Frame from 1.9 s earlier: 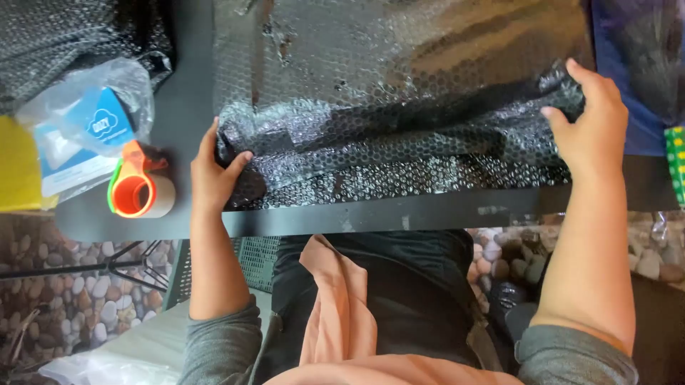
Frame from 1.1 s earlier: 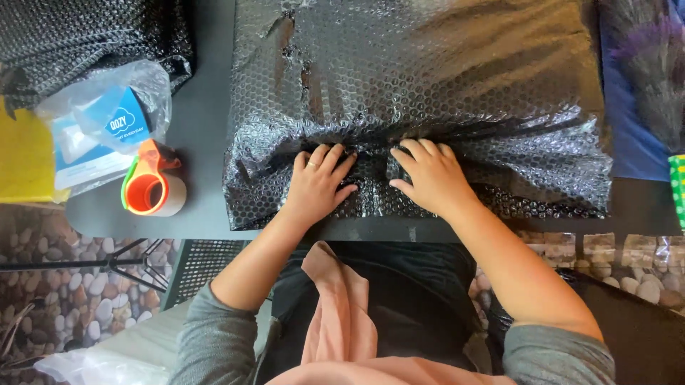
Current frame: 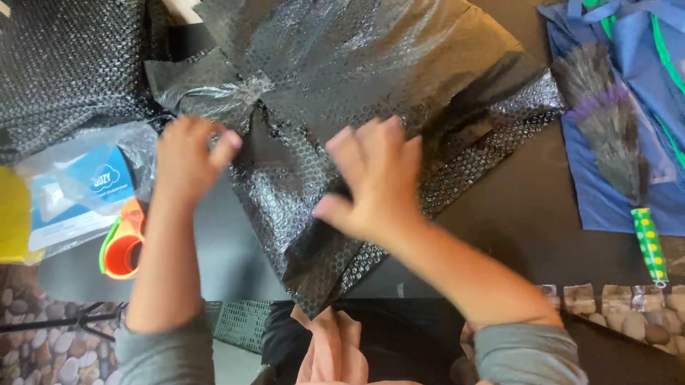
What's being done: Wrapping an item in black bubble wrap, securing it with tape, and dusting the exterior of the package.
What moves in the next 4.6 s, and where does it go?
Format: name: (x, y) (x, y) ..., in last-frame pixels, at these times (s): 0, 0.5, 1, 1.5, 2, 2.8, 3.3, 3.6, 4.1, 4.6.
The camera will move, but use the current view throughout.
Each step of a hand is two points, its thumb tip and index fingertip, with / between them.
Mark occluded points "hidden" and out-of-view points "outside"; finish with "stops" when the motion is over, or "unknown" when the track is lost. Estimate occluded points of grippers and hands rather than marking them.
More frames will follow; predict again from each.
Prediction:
black bubble-wrapped package: (359, 123) (363, 113) (361, 128) (379, 141) (394, 130) (400, 126) (397, 116) (395, 118) (405, 129) (405, 126)
blue bag with strap handle: hidden hidden (224, 187) (309, 240) (396, 264) (396, 264) (397, 246) (398, 245) (389, 259) (400, 235)
left hand: (236, 138)/(220, 131) (220, 81)/(202, 65) (341, 261)/(328, 252) (348, 281)/(359, 251) (222, 205)/(217, 181) (232, 198)/(224, 152) (235, 165)/(233, 167) (234, 162)/(230, 158) (279, 230)/(285, 195) (343, 206)/(360, 191)
right hand: (309, 207)/(365, 136) (319, 233)/(290, 219) (527, 157)/(519, 135) (448, 241)/(436, 205) (509, 171)/(515, 126) (504, 169)/(492, 130) (491, 134)/(495, 147) (496, 135)/(496, 148) (422, 267)/(418, 231) (441, 253)/(437, 236)

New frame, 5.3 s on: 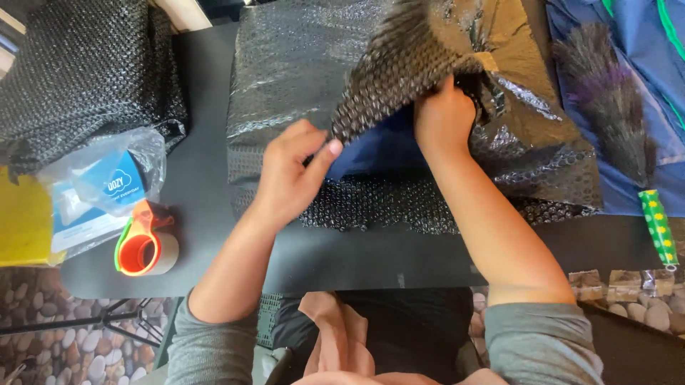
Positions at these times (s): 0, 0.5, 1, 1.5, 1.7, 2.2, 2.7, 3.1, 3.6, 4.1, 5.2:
black bubble-wrapped package: (401, 112) (402, 116) (399, 119) (398, 120) (398, 118) (401, 116) (398, 116) (397, 105) (395, 88) (391, 85) (382, 95)
blue bag with strap handle: (383, 150) (449, 155) (449, 155) hidden hidden hidden hidden hidden hidden hidden hidden
left hand: (337, 145)/(327, 161) (355, 192)/(356, 190) (392, 179)/(361, 147) (413, 191)/(442, 188) (417, 197)/(442, 194) (398, 196)/(409, 166) (374, 213)/(379, 209) (377, 153)/(376, 154) (374, 139)/(377, 139) (366, 128)/(388, 128) (364, 131)/(387, 128)
right hand: (434, 94)/(438, 89) (463, 134)/(466, 105) (508, 159)/(514, 150) (451, 197)/(457, 188) (517, 153)/(486, 159) (442, 178)/(429, 167) (414, 188)/(422, 156) (404, 216)/(422, 156) (440, 140)/(438, 142) (428, 117)/(444, 101) outside/(655, 294)

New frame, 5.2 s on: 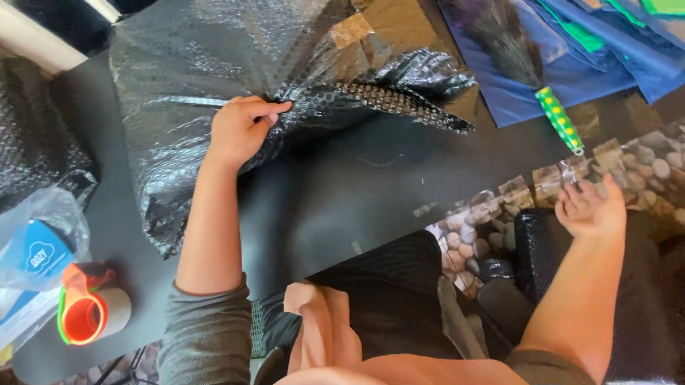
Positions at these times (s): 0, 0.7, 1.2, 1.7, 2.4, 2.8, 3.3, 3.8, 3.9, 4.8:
black bubble-wrapped package: (278, 75) (275, 78) (267, 68) (270, 63) (271, 63) (285, 67) (300, 73) (297, 79) (298, 78) (286, 72)
piece of clear tape: (575, 171) (622, 148) (321, 136) (287, 101) (277, 102) (300, 106) (333, 97) (332, 99) (333, 99) (327, 103)
left hand: (267, 116)/(288, 106) (269, 116)/(284, 103) (273, 119)/(268, 105) (273, 117)/(269, 104) (133, 170)/(114, 159) (174, 209)/(172, 211) (219, 263)/(221, 261) (268, 238)/(248, 207) (264, 229)/(250, 204) (214, 206)/(204, 211)
right hand: (614, 173)/(580, 178) (640, 147)/(640, 152) (328, 134)/(334, 125) (288, 109)/(275, 84) (282, 120)/(265, 102) (262, 217)/(218, 198) (288, 216)/(267, 216) (292, 230)/(286, 234) (288, 229)/(286, 235) (210, 209)/(193, 196)

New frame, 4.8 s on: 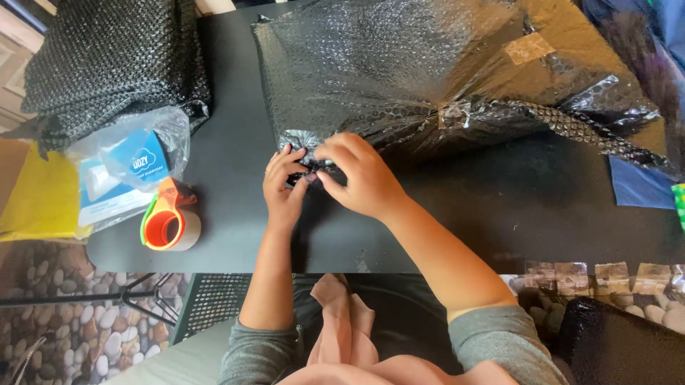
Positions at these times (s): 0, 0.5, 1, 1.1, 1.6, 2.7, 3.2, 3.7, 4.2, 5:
black bubble-wrapped package: (439, 75) (434, 83) (436, 93) (433, 92) (423, 100) (428, 81) (427, 80) (428, 79) (429, 87) (373, 121)
piece of clear tape: (455, 114) (455, 114) (455, 114) (455, 114) (455, 114) (455, 114) (455, 114) (455, 114) (455, 114) (318, 164)
piece of clear tape: hidden hidden outside outside outside (313, 167) (311, 170) (319, 165) (286, 158) (214, 144)
left hand: (314, 172)/(303, 173) (307, 168)/(299, 170) (304, 167)/(299, 167) (306, 166)/(300, 167) (307, 169)/(302, 169) (308, 168)/(300, 165) (308, 165)/(301, 165) (299, 167)/(300, 164) (343, 190)/(346, 148) (366, 219)/(373, 204)
right hand: (320, 173)/(314, 157) (369, 163)/(366, 144) (668, 223)/(675, 214) outside outside (324, 171)/(320, 164) (315, 177)/(311, 174) (314, 177)/(315, 144) (493, 187)/(498, 180) (489, 271)/(488, 252)

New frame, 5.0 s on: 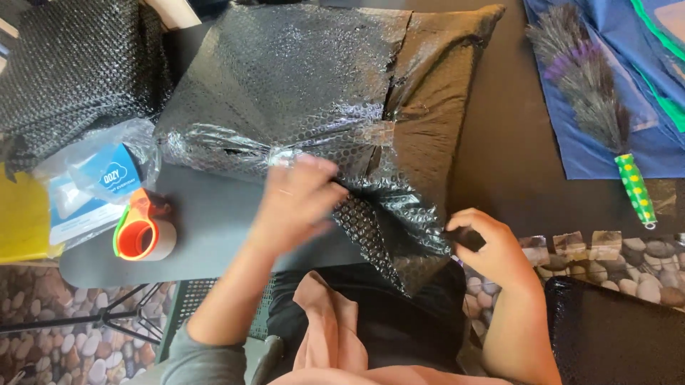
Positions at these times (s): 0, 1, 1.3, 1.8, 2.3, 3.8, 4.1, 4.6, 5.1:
black bubble-wrapped package: (332, 112) (335, 107) (331, 105) (333, 98) (339, 98) (322, 102) (321, 100) (326, 107) (334, 112)
piece of clear tape: hidden hidden hidden (676, 194) (676, 194) (399, 154) (399, 147) (413, 155) (382, 180)
left hand: (333, 206)/(337, 190) (387, 273)/(382, 275) (418, 234)/(411, 236) (440, 188)/(421, 179) (452, 218)/(439, 177) (451, 205)/(440, 188) (461, 209)/(457, 198) (461, 241)/(458, 194) (422, 244)/(393, 191)
right hand: (453, 248)/(450, 229) (405, 259)/(392, 207) (411, 237)/(396, 216) (427, 193)/(449, 187) (492, 201)/(504, 183) (401, 170)/(407, 163) (398, 170)/(384, 126) (436, 127)/(440, 99) (435, 165)/(464, 138)

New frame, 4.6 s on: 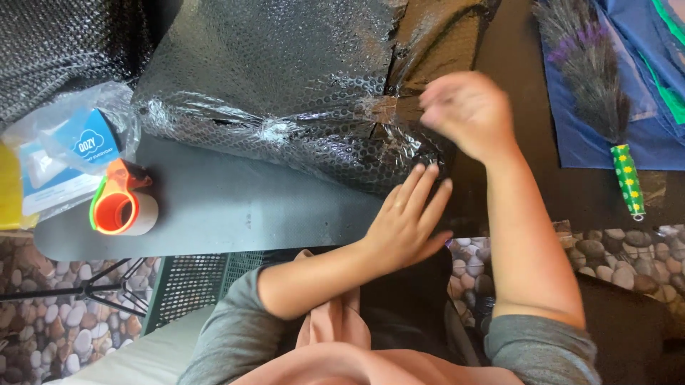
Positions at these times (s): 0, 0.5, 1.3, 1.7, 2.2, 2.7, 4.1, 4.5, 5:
black bubble-wrapped package: (316, 86) (324, 91) (316, 110) (342, 101) (335, 107) (302, 101) (322, 124) (324, 122) (322, 112)
piece of clear tape: (274, 130) (253, 142) (231, 147) hidden hidden hidden hidden hidden hidden
piece of clear tape: (405, 141) (371, 165) (349, 187) hidden hidden hidden hidden hidden hidden
left hand: (448, 232)/(448, 184) (409, 234)/(382, 178) (364, 256)/(360, 211) (246, 236)/(243, 188) (285, 236)/(281, 200) (202, 190)/(142, 161) (316, 222)/(304, 200) (325, 235)/(306, 199) (312, 242)/(297, 205)
right hand: (431, 112)/(437, 83) (427, 152)/(458, 125) (471, 76)/(470, 81) (452, 172)/(472, 195) (298, 313)/(268, 285) (466, 120)/(497, 84) (359, 260)/(347, 218) (359, 244)/(360, 242) (340, 179)/(342, 176)

